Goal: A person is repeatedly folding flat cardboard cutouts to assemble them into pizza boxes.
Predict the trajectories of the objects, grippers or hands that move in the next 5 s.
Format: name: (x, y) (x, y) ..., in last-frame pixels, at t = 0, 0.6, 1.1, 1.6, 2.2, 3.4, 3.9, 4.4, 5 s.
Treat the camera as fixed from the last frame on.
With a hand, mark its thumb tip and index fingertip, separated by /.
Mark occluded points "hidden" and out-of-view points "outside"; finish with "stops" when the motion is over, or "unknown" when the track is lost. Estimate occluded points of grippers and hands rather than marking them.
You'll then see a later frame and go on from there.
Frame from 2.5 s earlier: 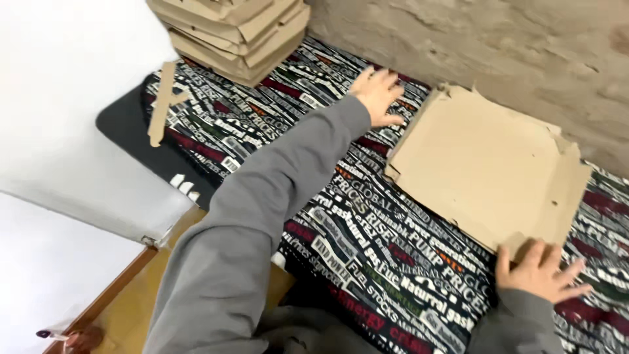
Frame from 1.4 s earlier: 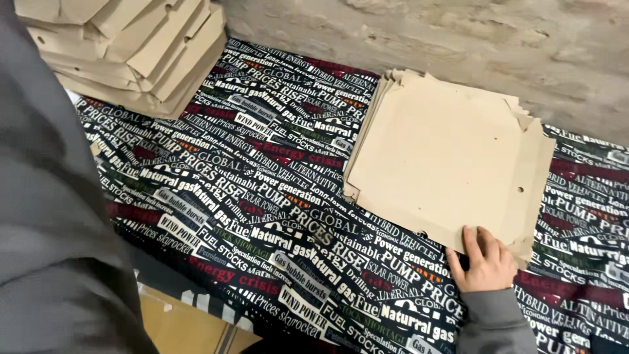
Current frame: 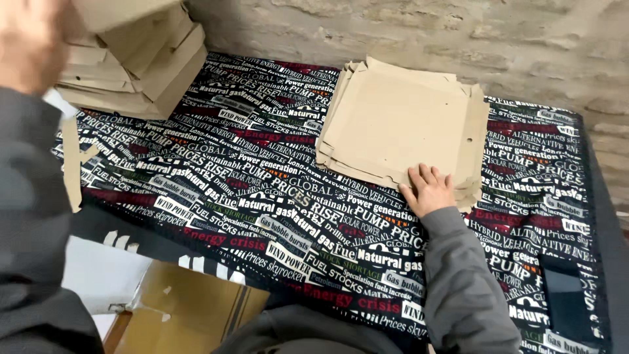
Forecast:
brown cardboard pizza box lid: (116, 10) (349, 205) (309, 154) (208, 143) (213, 152) stops
brown cardboard pizza box base: hidden hidden (339, 232) (340, 227) (334, 248) (360, 209) (348, 197) (350, 179) (408, 130)
left hand: (73, 21)/(84, 13) (278, 260)/(289, 242) (220, 203)/(231, 189) (179, 191)/(181, 187) (262, 172)/(258, 159) (282, 183)/(289, 175) (278, 174)/(278, 163) (279, 168)/(278, 157) (344, 131)/(339, 125)
right hand: (403, 183)/(409, 167) (413, 186)/(411, 165) (414, 209)/(413, 180) (417, 199)/(414, 193) (418, 199)/(415, 186) (451, 181)/(459, 174) (461, 188)/(444, 176) (414, 201)/(432, 167) (466, 173)/(480, 141)

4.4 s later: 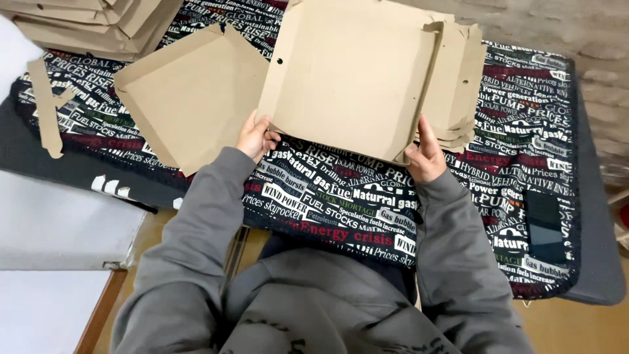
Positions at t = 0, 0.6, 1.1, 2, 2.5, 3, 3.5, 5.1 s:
brown cardboard pizza box lid: (194, 96) (194, 96) (194, 96) (261, 124) (330, 110) (346, 100) (403, 48) (399, 47)
brown cardboard pizza box base: (349, 79) (407, 45) (395, 66) (384, 97) (384, 97) (384, 97) hidden hidden
left hand: (267, 118)/(266, 107) (335, 78)/(329, 72) (290, 121)/(285, 93) (291, 177)/(294, 165) (231, 164)/(217, 145) (259, 155)/(249, 141) (307, 66)/(305, 50) outside
right hand: (405, 147)/(425, 112) (457, 120)/(473, 86) (454, 131)/(453, 113) (344, 149)/(327, 141) (393, 142)/(406, 121) (406, 135)/(426, 111) (476, 76)/(493, 55) (371, 79)/(387, 60)

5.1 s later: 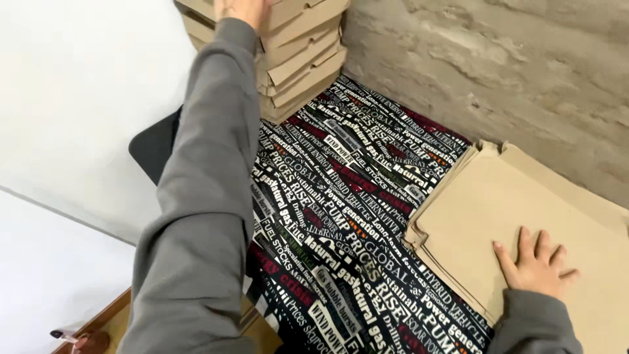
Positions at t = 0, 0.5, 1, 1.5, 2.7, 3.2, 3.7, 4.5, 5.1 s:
brown cardboard pizza box lid: hidden hidden hidden (460, 296) (337, 162) (338, 194) stops
brown cardboard pizza box base: hidden hidden hidden hidden (441, 353) (483, 330) outside outside (559, 310)
right hand: (496, 245)/(524, 230) (499, 246)/(526, 232) (512, 252)/(541, 239) (596, 336)/(568, 308) (534, 346)/(561, 329) outside/(612, 351) outside/(618, 353) outside outside

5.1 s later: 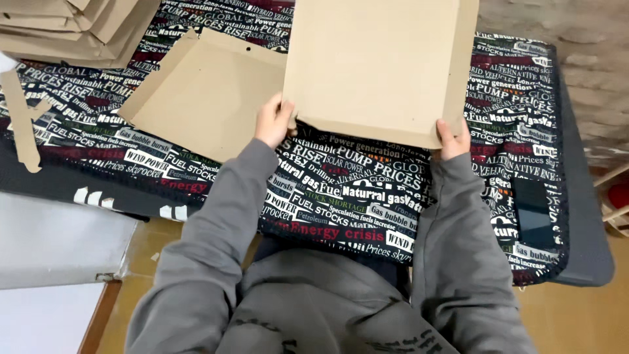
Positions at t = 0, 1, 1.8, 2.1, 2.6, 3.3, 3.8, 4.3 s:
brown cardboard pizza box lid: (211, 95) (206, 85) (395, 43) (400, 50) (401, 48) (377, 46) (376, 52) (389, 68)
brown cardboard pizza box base: (378, 54) (385, 59) (457, 102) (457, 102) (457, 102) (457, 102) (457, 102) hidden
left hand: (292, 99)/(293, 93) (238, 152)/(233, 143) (392, 149)/(397, 137) (306, 93)/(304, 76) (276, 85)/(280, 69) (279, 89)/(285, 81) (285, 90)/(288, 89) (310, 82)/(305, 69)
right hand: (439, 114)/(463, 107) (416, 121)/(427, 106) (409, 130)/(409, 133) (415, 125)/(421, 117) (421, 122)/(434, 106) (438, 121)/(440, 104) (422, 138)/(445, 98) (439, 124)/(446, 110)

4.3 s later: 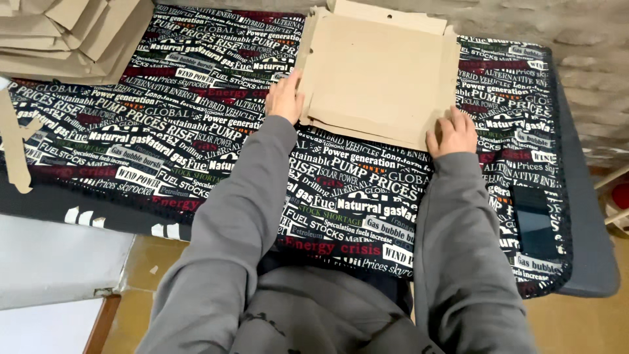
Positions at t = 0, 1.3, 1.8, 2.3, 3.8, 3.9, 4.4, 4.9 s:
brown cardboard pizza box lid: (380, 77) (378, 63) stops
brown cardboard pizza box lid: hidden hidden hidden hidden (199, 64) (159, 70) (183, 119) (178, 121)
right hand: (433, 130)/(439, 116) (353, 99)/(367, 80) (357, 103)/(371, 81) (360, 98)/(370, 73) (415, 124)/(420, 113) (417, 123)/(420, 111) (428, 130)/(424, 126) (432, 129)/(429, 128)

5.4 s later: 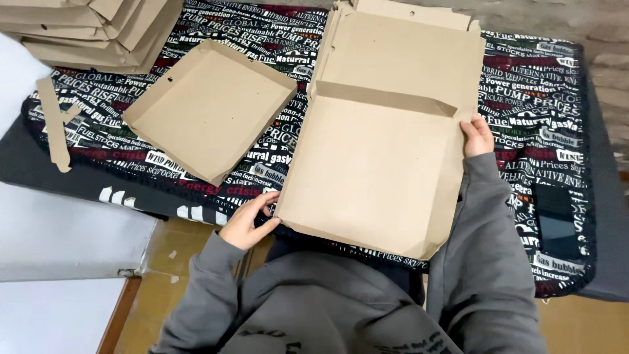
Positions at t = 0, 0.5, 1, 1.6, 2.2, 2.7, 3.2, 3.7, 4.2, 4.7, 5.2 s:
brown cardboard pizza box lid: (210, 112) (210, 112) (210, 112) (210, 112) (210, 112) (210, 112) (215, 98) (392, 43) (414, 42) (405, 44) (387, 62)
brown cardboard pizza box base: (371, 169) (374, 150) (390, 70) (391, 70) (398, 66) (397, 63) (397, 65) hidden hidden hidden hidden
left hand: (278, 219)/(279, 191) (277, 184)/(282, 175) (302, 94)/(306, 88) (332, 108)/(311, 80) (336, 108)/(326, 104) (279, 122)/(252, 90) (235, 167)/(236, 158) (320, 123)/(327, 116) (324, 114)/(303, 83) (314, 116)/(306, 97) (290, 105)/(304, 95)
right hand: (465, 120)/(465, 114) (473, 115)/(473, 107) (455, 118)/(455, 112) (460, 123)/(463, 109) (450, 126)/(469, 98) (434, 131)/(438, 121) (435, 127)/(441, 111) (477, 113)/(477, 95) (466, 113)/(472, 97) (459, 115)/(468, 98) (454, 120)/(462, 101)

